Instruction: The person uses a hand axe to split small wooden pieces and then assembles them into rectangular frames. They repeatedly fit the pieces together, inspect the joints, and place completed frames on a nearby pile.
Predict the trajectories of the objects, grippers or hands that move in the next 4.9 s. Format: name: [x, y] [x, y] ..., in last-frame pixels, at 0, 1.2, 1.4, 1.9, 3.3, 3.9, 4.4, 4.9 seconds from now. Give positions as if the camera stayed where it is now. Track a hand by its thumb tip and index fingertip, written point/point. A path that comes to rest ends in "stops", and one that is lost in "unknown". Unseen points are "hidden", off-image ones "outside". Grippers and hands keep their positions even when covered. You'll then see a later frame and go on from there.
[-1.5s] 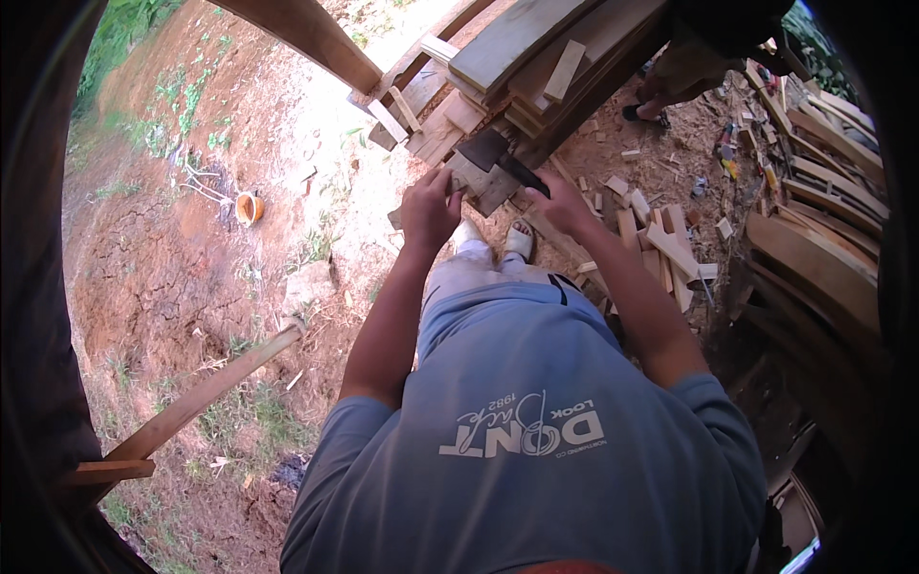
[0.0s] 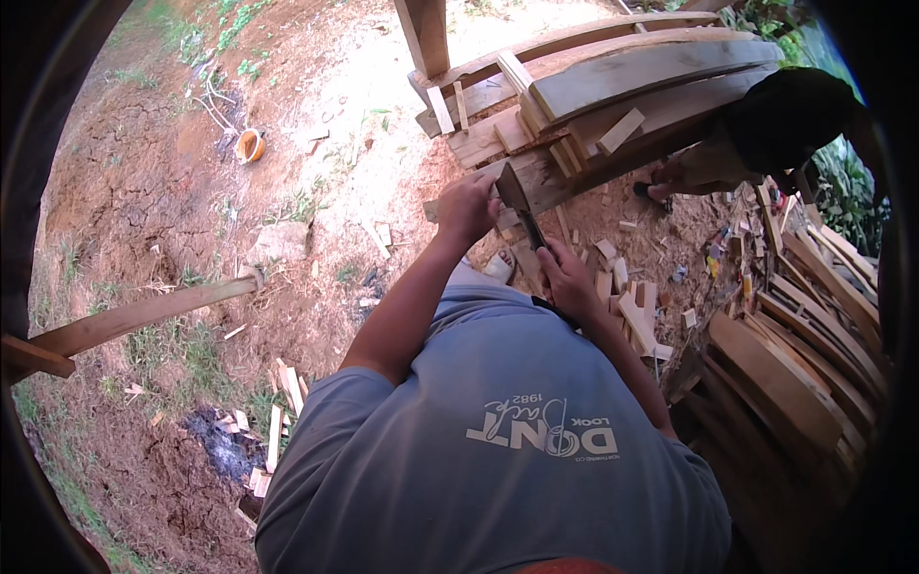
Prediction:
hand axe with dark handle: [523, 210] [548, 216] [550, 217] [546, 206] [521, 203] [537, 191] stops
left hand: [498, 203]/[493, 185] [475, 205]/[474, 182] [476, 206]/[475, 182] [490, 209]/[476, 202] stops
right hand: [540, 250]/[534, 246] [554, 258]/[544, 254] [555, 259]/[544, 255] [553, 250]/[549, 256] [539, 245]/[542, 239] [552, 246]/[553, 235] stops

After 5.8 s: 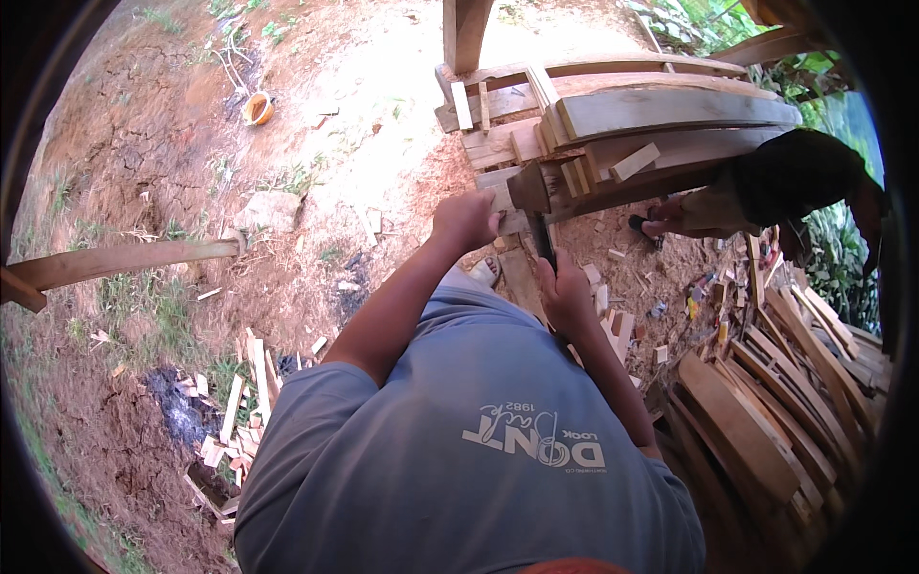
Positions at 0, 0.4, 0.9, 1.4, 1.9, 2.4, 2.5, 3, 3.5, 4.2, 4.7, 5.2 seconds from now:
hand axe with dark handle: [534, 212] [531, 215] [532, 214] [542, 207] [594, 204] [569, 190] [587, 194] [568, 189] [544, 190] [558, 187] [546, 196] [535, 202]
right hand: [542, 263]/[545, 253] [541, 264]/[546, 258] [543, 261]/[547, 255] [544, 257]/[550, 250] [569, 260]/[570, 248] [565, 248]/[560, 256] [569, 248]/[566, 251] [567, 243]/[566, 256] [549, 241]/[552, 248] [555, 238]/[557, 243] [549, 243]/[551, 252] [539, 242]/[544, 251]

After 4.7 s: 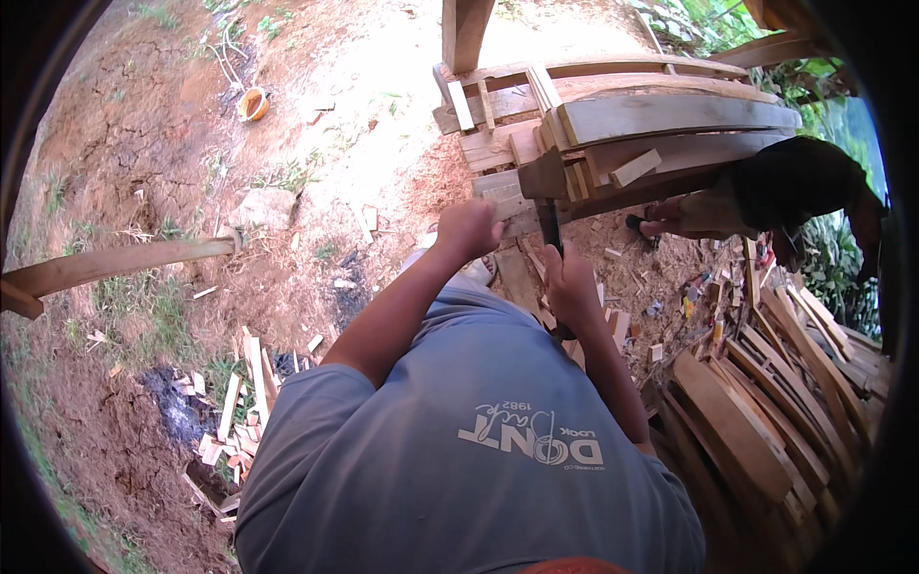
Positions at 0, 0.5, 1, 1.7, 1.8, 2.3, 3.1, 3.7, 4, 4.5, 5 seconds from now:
hand axe with dark handle: [546, 202] [535, 206] [521, 187] [506, 171] stops
small rectangular wooden frame: [505, 210] [502, 207] [418, 237] [413, 227] [413, 221] [458, 205] [517, 236] [514, 268] [503, 273] [498, 264] [494, 257]
left hand: [499, 227]/[485, 220] [500, 224]/[484, 219] [384, 211]/[399, 221] [360, 200]/[392, 209] [359, 194]/[394, 203] [395, 190]/[433, 186] [502, 233]/[540, 187] [500, 257]/[523, 223] [500, 259]/[507, 224] [497, 259]/[494, 205] [501, 240]/[483, 204]
right hand: [547, 250]/[550, 258] [537, 248]/[542, 256] [528, 217]/[544, 215] [511, 198]/[532, 189] [512, 198]/[532, 187] [489, 193]/[503, 168] [517, 263]/[548, 220] [520, 293]/[555, 252] [509, 289]/[537, 254] [495, 293]/[539, 250] [501, 284]/[536, 247]

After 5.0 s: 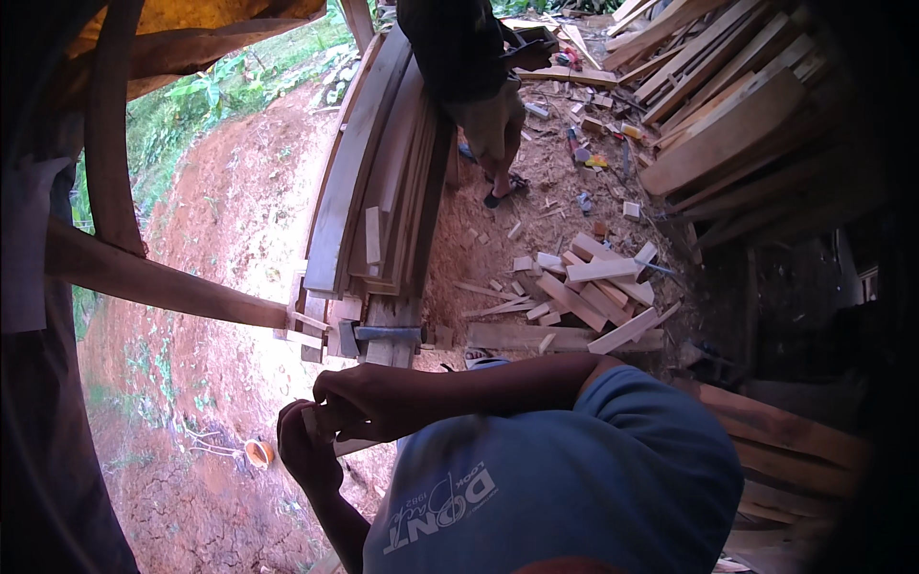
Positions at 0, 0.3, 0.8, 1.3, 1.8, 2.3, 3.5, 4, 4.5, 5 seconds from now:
small rectangular wooden frame: [330, 428] [329, 426] [333, 419] [319, 405] [338, 376] [317, 387] [332, 376] [335, 391] stops
left hand: [324, 418]/[311, 408] [323, 418]/[310, 409] [327, 418]/[304, 405] [303, 416]/[281, 403] [326, 407]/[295, 382] [302, 413]/[277, 391] [326, 410]/[298, 388] [337, 416]/[307, 389] [340, 414]/[307, 388] [342, 407]/[303, 383]
right hand: [342, 436]/[327, 405] [342, 435]/[327, 404] [348, 425]/[335, 396] [352, 395]/[337, 366] [361, 380]/[345, 348] [344, 397]/[325, 332] [362, 363]/[341, 324] [349, 401]/[337, 366] stops

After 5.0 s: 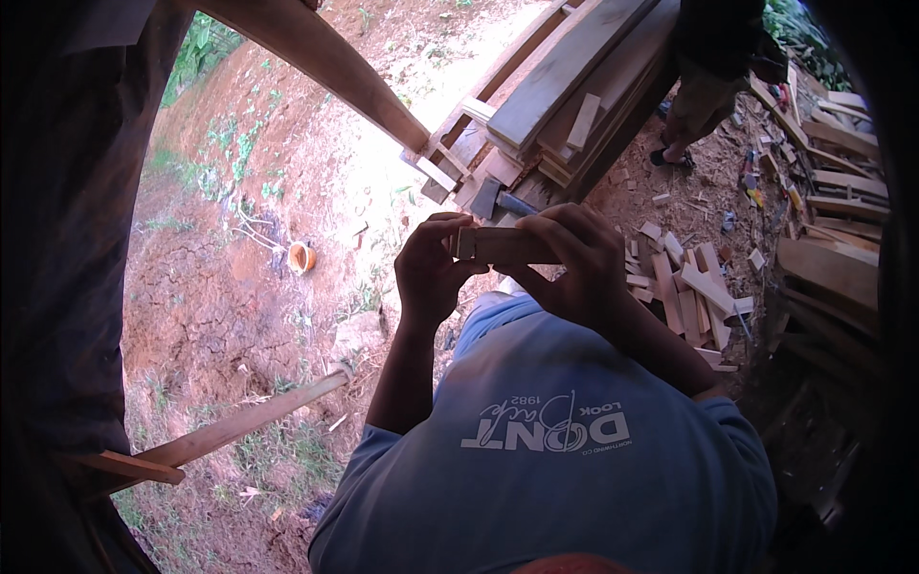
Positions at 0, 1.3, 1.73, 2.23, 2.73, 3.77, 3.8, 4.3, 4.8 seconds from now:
small rectangular wooden frame: [505, 247] [503, 248] [502, 246] [510, 247] [507, 255] [511, 243] [513, 244] [532, 242] [518, 264]
left hand: [488, 269]/[463, 222] [491, 290]/[476, 249] [478, 309]/[474, 276] [485, 308]/[478, 279] [498, 310]/[490, 280] [501, 281]/[491, 256] [501, 280]/[492, 256] [521, 267]/[517, 236] [508, 276]/[505, 252]
right hand: [508, 266]/[527, 225] [506, 278]/[521, 241] [508, 293]/[524, 257] [515, 297]/[530, 260] [519, 299]/[535, 256] [577, 245]/[582, 218] [578, 246]/[582, 219] [573, 258]/[583, 233] [525, 286]/[534, 261]

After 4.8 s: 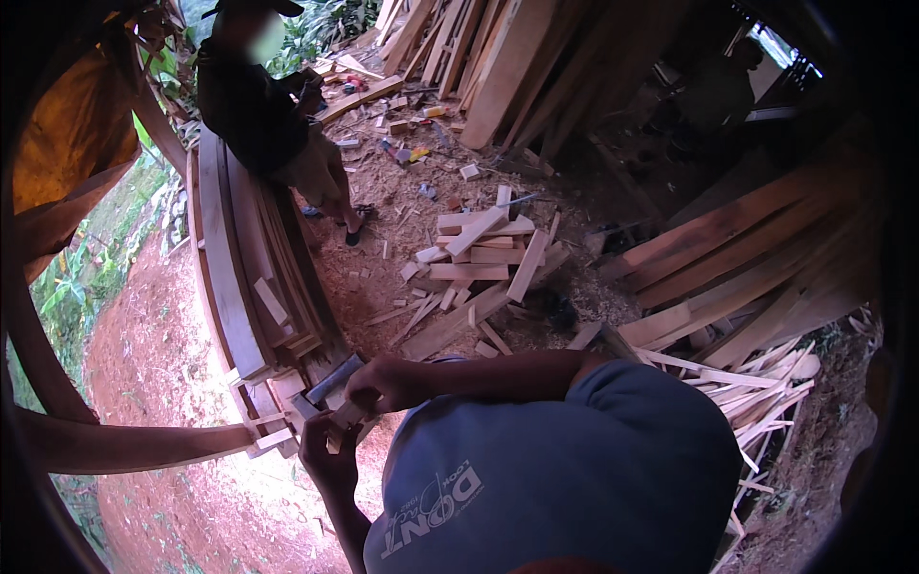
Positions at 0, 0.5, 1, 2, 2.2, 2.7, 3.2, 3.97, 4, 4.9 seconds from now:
small rectangular wooden frame: [347, 416] [355, 405] [350, 413] [345, 422] [347, 424] [349, 426] [374, 455] [367, 467] [364, 472] [409, 521]
left hand: [355, 429]/[332, 423] [358, 411]/[336, 402] [353, 423]/[329, 404] [345, 429]/[322, 415] [346, 431]/[322, 417] [358, 440]/[331, 431] [383, 465]/[355, 454] [371, 479]/[350, 477] [371, 480]/[351, 480] [414, 525]/[400, 532]
right hand: [370, 417]/[351, 402] [373, 411]/[358, 384] [367, 416]/[354, 389] [360, 428]/[348, 400] [360, 430]/[348, 402] [363, 430]/[349, 409] [391, 455]/[371, 441] [371, 458]/[347, 451] [365, 452]/[342, 446] [262, 386]/[264, 385]

